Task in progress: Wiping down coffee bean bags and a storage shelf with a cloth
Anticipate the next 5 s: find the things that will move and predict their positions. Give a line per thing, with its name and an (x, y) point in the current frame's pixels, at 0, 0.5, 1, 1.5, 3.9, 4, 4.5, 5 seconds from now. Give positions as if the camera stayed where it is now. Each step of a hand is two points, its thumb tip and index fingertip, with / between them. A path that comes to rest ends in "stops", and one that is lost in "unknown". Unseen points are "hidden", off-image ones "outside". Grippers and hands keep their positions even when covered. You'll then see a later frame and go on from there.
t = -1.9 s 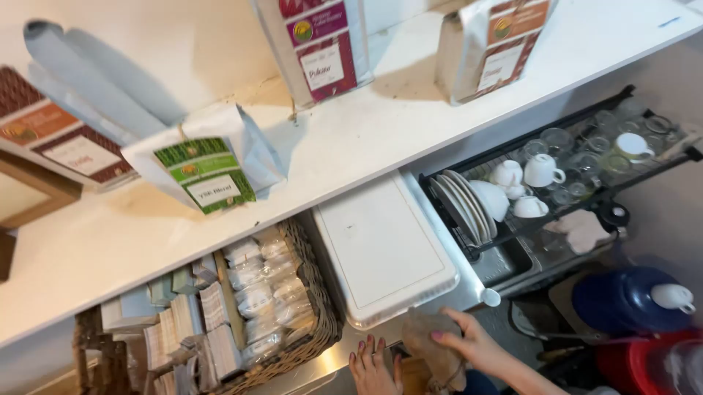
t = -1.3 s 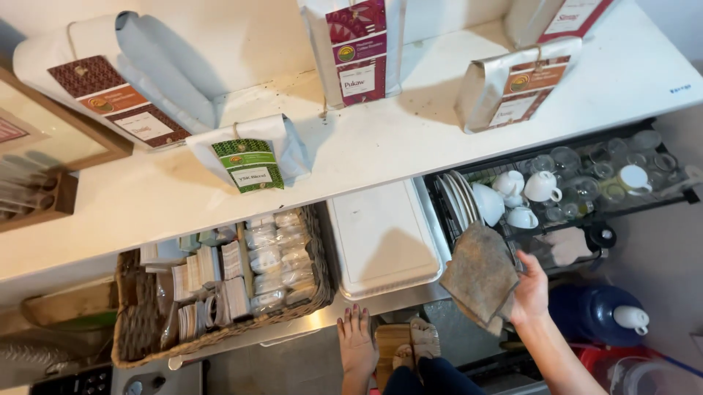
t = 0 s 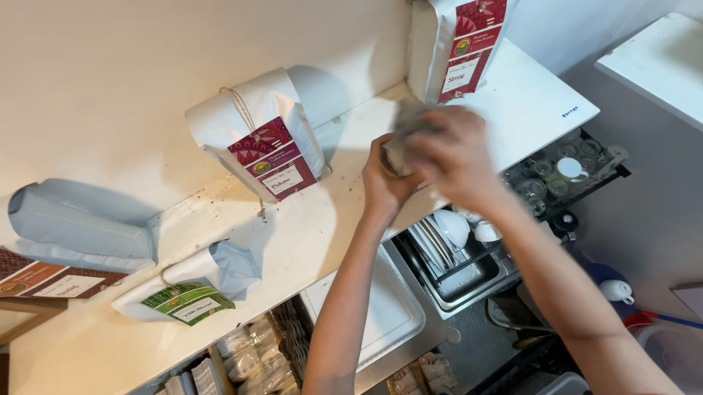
brown cleaning cloth: (412, 132) (427, 133) (457, 128) (410, 131) (672, 294) (594, 322) (425, 336) (405, 335)
small white coffee bag with orange label: (404, 160) (420, 161) (426, 152) (411, 158) (434, 150) stops
large white coffee bag with red label: (458, 47) (458, 47) (458, 47) (458, 47) (577, 240) (503, 282) (366, 316) (356, 324)
left hand: (423, 174)/(396, 137) (420, 168)/(395, 139) (424, 169)/(399, 137) (426, 170)/(400, 137) (520, 261)/(505, 234) (460, 304)/(453, 280) (343, 348)/(335, 340) (343, 353)/(328, 337)
right hand: (410, 161)/(407, 143) (402, 157)/(401, 137) (452, 151)/(451, 132) (407, 149)/(401, 128) (672, 270)/(668, 257) (575, 276)/(574, 265) (406, 314)/(412, 316) (412, 306)/(419, 307)

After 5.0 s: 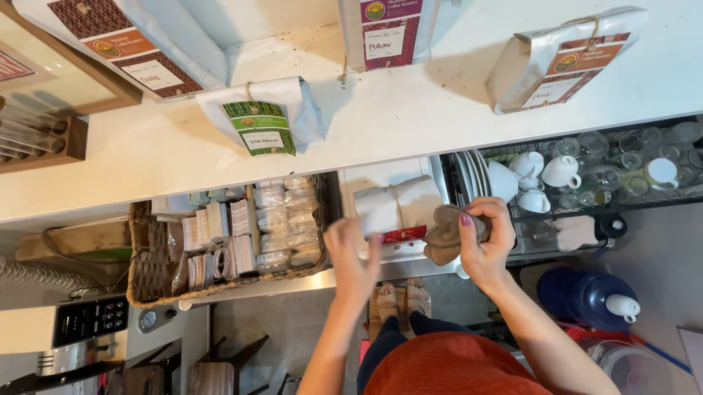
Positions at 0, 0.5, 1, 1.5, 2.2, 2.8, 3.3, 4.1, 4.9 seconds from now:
brown cleaning cloth: (446, 234) (417, 223) (454, 217) (473, 210) (490, 178) outside outside outside (498, 85)
small white coffee bag with orange label: (561, 63) (561, 63) (561, 63) (561, 63) (561, 63) (558, 62) (562, 68) (433, 98) (395, 102)
left hand: (375, 232)/(366, 213) (394, 240)/(395, 239) (395, 237)/(396, 234) (414, 260)/(410, 248) (450, 200)/(450, 174) (566, 75)/(547, 22) (572, 85)/(548, 29) (454, 116)/(402, 75) (410, 125)/(356, 81)
right hand: (466, 211)/(471, 215) (415, 245)/(414, 233) (463, 222)/(454, 214) (497, 210)/(494, 197) (507, 178)/(501, 168) outside outside outside (481, 104)/(484, 70)

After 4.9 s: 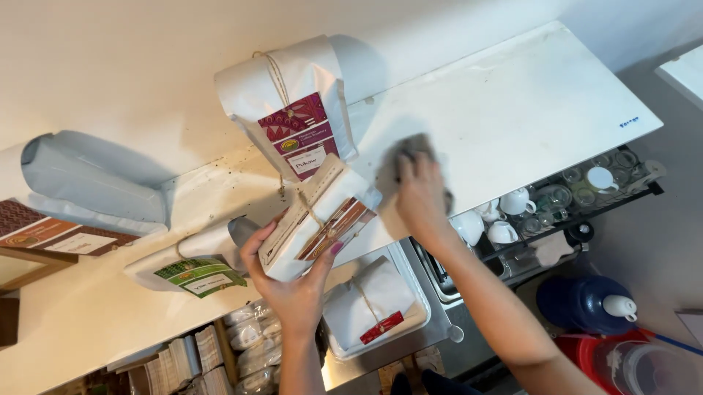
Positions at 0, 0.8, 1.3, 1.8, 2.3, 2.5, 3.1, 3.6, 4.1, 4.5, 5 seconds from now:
brown cleaning cloth: (417, 165) (417, 91) (514, 134) (502, 113) (539, 61) (558, 42) (497, 47) (575, 113) (509, 129) (415, 81) (399, 226)
small white coffee bag with orange label: (320, 219) (323, 238) (306, 240) (304, 243) (326, 240) (322, 244) (325, 240) (338, 240) (334, 258) (327, 248) (356, 197)
left hand: (333, 248)/(269, 226) (339, 266)/(274, 242) (323, 267)/(257, 250) (324, 268)/(257, 251) (343, 267)/(280, 243) (337, 270)/(277, 247) (345, 262)/(281, 241) (352, 271)/(298, 239) (353, 283)/(296, 255) (346, 274)/(284, 252) (376, 232)/(312, 199)
right hand: (408, 183)/(401, 154) (397, 108)/(400, 91) (500, 156)/(500, 140) (512, 119)/(507, 91) (527, 78)/(549, 60) (537, 38)/(563, 20) (496, 59)/(502, 51) (567, 129)/(568, 119) (509, 158)/(507, 139) (413, 100)/(403, 89) (414, 192)/(395, 156)

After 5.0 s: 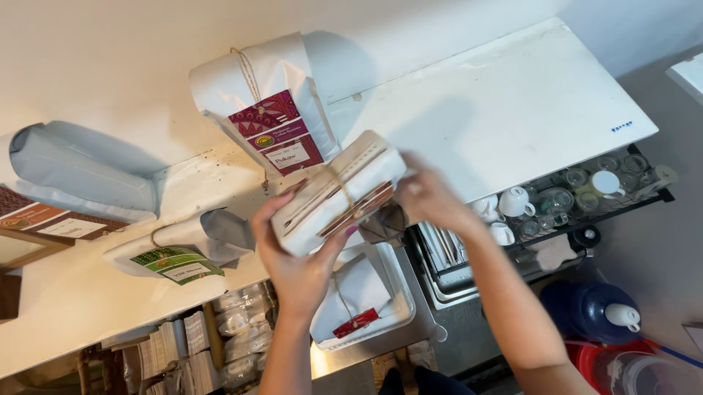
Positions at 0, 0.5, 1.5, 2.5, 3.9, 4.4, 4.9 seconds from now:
brown cleaning cloth: (384, 224) (407, 232) (324, 215) (363, 227) (321, 222) (298, 224) (298, 223)
small white coffee bag with orange label: (338, 194) (384, 187) (303, 263) (297, 256) (277, 235) (274, 230) (260, 238)
left hand: (352, 230)/(289, 195) (379, 213)/(361, 198) (336, 276)/(310, 279) (314, 281)/(271, 273) (280, 268)/(294, 263) stops
right hand: (400, 191)/(384, 155) (395, 220)/(393, 200) (341, 222)/(328, 218) (385, 221)/(360, 199) (332, 229)/(319, 240) (307, 238)/(295, 244) (309, 234)/(297, 245)

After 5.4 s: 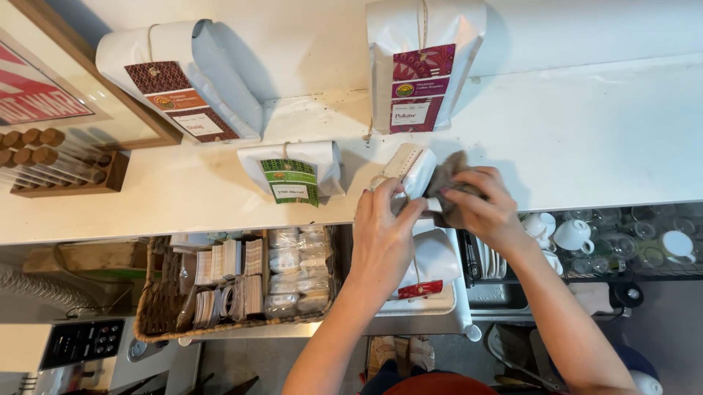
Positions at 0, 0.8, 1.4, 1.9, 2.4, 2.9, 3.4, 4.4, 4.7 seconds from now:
brown cleaning cloth: (448, 184) (428, 277) (384, 244) (382, 244) (396, 240) (392, 274) (406, 258) (520, 224) (511, 247)
small white coffee bag with orange label: (404, 176) (396, 190) (403, 181) (400, 183) (397, 188) (392, 188) (396, 187) (462, 279) (495, 294)
left hand: (400, 210)/(419, 206) (397, 231)/(387, 216) (404, 222)/(379, 217) (386, 225)/(357, 208) (391, 229)/(361, 236) (396, 288)/(385, 262) (396, 219)/(368, 197) (479, 310)/(479, 310) (509, 338)/(511, 337)
right hand: (459, 187)/(447, 195) (443, 274)/(440, 259) (403, 236)/(387, 217) (399, 232)/(395, 211) (409, 242)/(403, 221) (393, 299)/(401, 261) (407, 247)/(401, 234) (558, 260)/(509, 235) (532, 252)/(499, 233)

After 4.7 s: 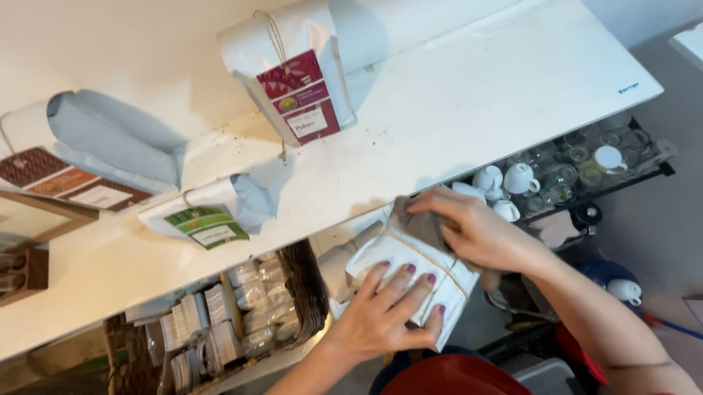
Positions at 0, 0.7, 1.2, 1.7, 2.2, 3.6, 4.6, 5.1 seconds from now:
brown cleaning cloth: (423, 223) (464, 216) (488, 279) (555, 219) (474, 202) outside (399, 287) (403, 309)
small white coffee bag with orange label: (415, 274) (483, 289) (423, 258) (440, 189) (429, 185) (357, 220) (314, 256) (341, 283)
left hand: (439, 310)/(434, 311) (450, 345)/(435, 302) (426, 283)/(373, 267) (445, 197)/(402, 169) (447, 193)/(402, 175) (340, 233)/(302, 206) (295, 273)/(277, 253) (312, 295)/(304, 267)
right hand: (443, 221)/(408, 213) (465, 236)/(426, 230) (496, 234)/(475, 212) (551, 195)/(565, 167) (455, 226)/(439, 217) (539, 290)/(510, 274) (406, 293)/(398, 290) (397, 326)/(402, 300)

